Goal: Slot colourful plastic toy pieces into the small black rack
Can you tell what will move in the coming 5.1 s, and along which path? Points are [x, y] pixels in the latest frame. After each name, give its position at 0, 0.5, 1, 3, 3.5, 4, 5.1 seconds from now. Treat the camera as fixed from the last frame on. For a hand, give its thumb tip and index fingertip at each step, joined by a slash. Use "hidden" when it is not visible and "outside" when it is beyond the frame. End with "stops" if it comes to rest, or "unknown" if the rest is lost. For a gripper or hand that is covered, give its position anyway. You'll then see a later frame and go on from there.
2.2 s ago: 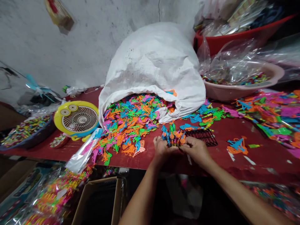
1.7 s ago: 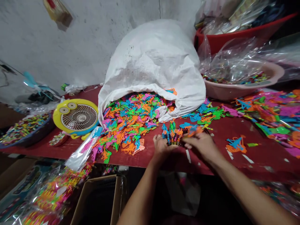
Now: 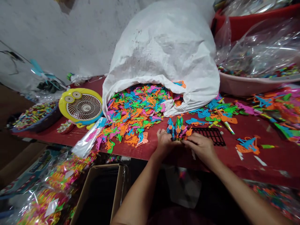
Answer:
small black plastic rack: [202, 136] [190, 136] hidden [177, 152] stops
orange plastic toy piece: [188, 133] [224, 119] [213, 128] [220, 133] [201, 136] [198, 138] [204, 139]
right hand: [184, 140]/[183, 143] [211, 127]/[212, 134] [210, 138]/[214, 143] [210, 144]/[212, 144] [196, 146]/[210, 152] [194, 147]/[209, 154] [198, 148]/[208, 156]

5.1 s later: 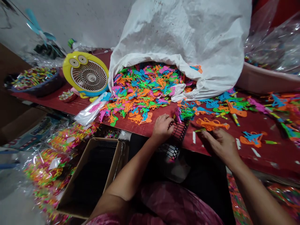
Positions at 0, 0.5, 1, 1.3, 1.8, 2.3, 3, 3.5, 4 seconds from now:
small black plastic rack: [176, 137] [176, 137] [183, 140] [182, 139] [189, 128] [191, 127] [195, 128] stops
orange plastic toy piece: [211, 124] [216, 125] [222, 126] [208, 129] [215, 120] [212, 122] [209, 125] [207, 116] [206, 116]
left hand: [173, 126]/[174, 122] [173, 126]/[173, 123] [174, 124]/[169, 111] [180, 121]/[178, 108] [179, 126]/[165, 109] [176, 132]/[169, 118] [167, 119]/[165, 111] [197, 109]/[197, 109] [199, 109]/[200, 105]

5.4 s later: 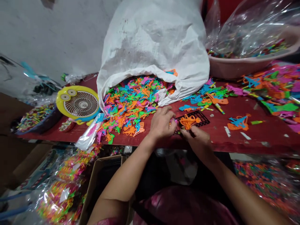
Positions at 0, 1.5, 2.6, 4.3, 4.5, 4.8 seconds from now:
small black plastic rack: [190, 122] [190, 120] [189, 121] [188, 132] [186, 132] [184, 134]
orange plastic toy piece: [188, 121] [174, 121] [174, 121] [171, 121] hidden hidden
bunch of orange, green and blue toy pieces: [217, 99] [217, 99] [217, 99] [200, 106] [196, 111] [188, 111]
left hand: [174, 120]/[175, 118] [178, 122]/[180, 117] [178, 123]/[175, 110] [173, 129]/[162, 112] unknown
right hand: [182, 129]/[191, 137] [175, 130]/[175, 130] [175, 133]/[173, 134] [203, 111]/[202, 108] [193, 115]/[192, 113] [189, 116]/[189, 117]

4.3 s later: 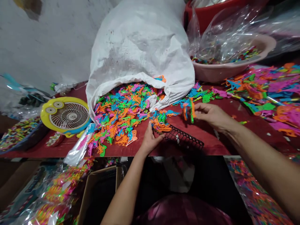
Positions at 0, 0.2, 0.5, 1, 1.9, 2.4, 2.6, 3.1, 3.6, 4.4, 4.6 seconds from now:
small black plastic rack: [181, 136] [181, 136] [180, 136] [180, 144] [174, 147] [172, 146] stops
bunch of orange, green and blue toy pieces: [188, 111] [186, 115] [179, 115] [185, 107] [169, 116] [169, 117] [169, 118] [169, 118] [167, 119] [172, 123] [168, 120]
right hand: [191, 116]/[190, 113] [182, 120]/[182, 118] [178, 122]/[179, 122] [184, 112]/[188, 114] [170, 125]/[173, 126] [170, 124]/[170, 126] stops

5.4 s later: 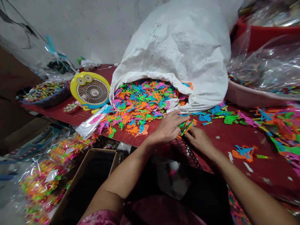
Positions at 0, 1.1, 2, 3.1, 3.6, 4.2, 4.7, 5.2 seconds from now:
bunch of orange, green and blue toy pieces: [187, 128] [187, 125] [185, 125] [185, 121] [184, 123] [186, 123] stops
left hand: [178, 128]/[190, 119] [187, 130]/[192, 120] [179, 127]/[189, 121] [176, 128]/[181, 130] [177, 128]/[180, 130] [185, 127]/[184, 126] [182, 127]/[182, 127] [186, 126]/[183, 125]
right hand: [184, 131]/[184, 134] [184, 132]/[186, 135] [189, 129]/[188, 118] [187, 127]/[187, 115] [185, 131]/[188, 116] [185, 133]/[190, 115] [182, 131]/[187, 134] [180, 131]/[182, 133]

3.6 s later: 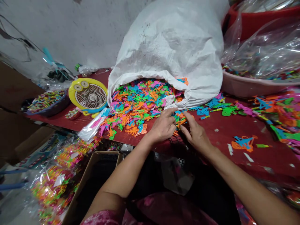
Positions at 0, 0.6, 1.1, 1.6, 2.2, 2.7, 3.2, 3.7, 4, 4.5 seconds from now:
small black plastic rack: [181, 146] [183, 146] [184, 143] [182, 142] [186, 146] [189, 146] [185, 144] [187, 149] [186, 144] [185, 141]
bunch of orange, green and blue toy pieces: [180, 119] [182, 119] [184, 118] [183, 117] [180, 119] [182, 120] [174, 120] [174, 121] [174, 119] [171, 119]
left hand: [173, 124]/[177, 126] [181, 123]/[179, 122] [179, 123]/[178, 123] [182, 122]/[179, 121] [178, 138]/[181, 115] [179, 132]/[179, 116] [177, 132]/[175, 117] [178, 136]/[168, 111] [174, 134]/[160, 116] [170, 133]/[162, 129]
right hand: [182, 126]/[183, 111] [182, 128]/[186, 110] [180, 127]/[184, 130] [178, 127]/[180, 130] [178, 128]/[177, 128] [194, 126]/[189, 122] [182, 121]/[176, 111] [185, 123]/[181, 110] [198, 123]/[193, 115] [191, 117]/[193, 115]

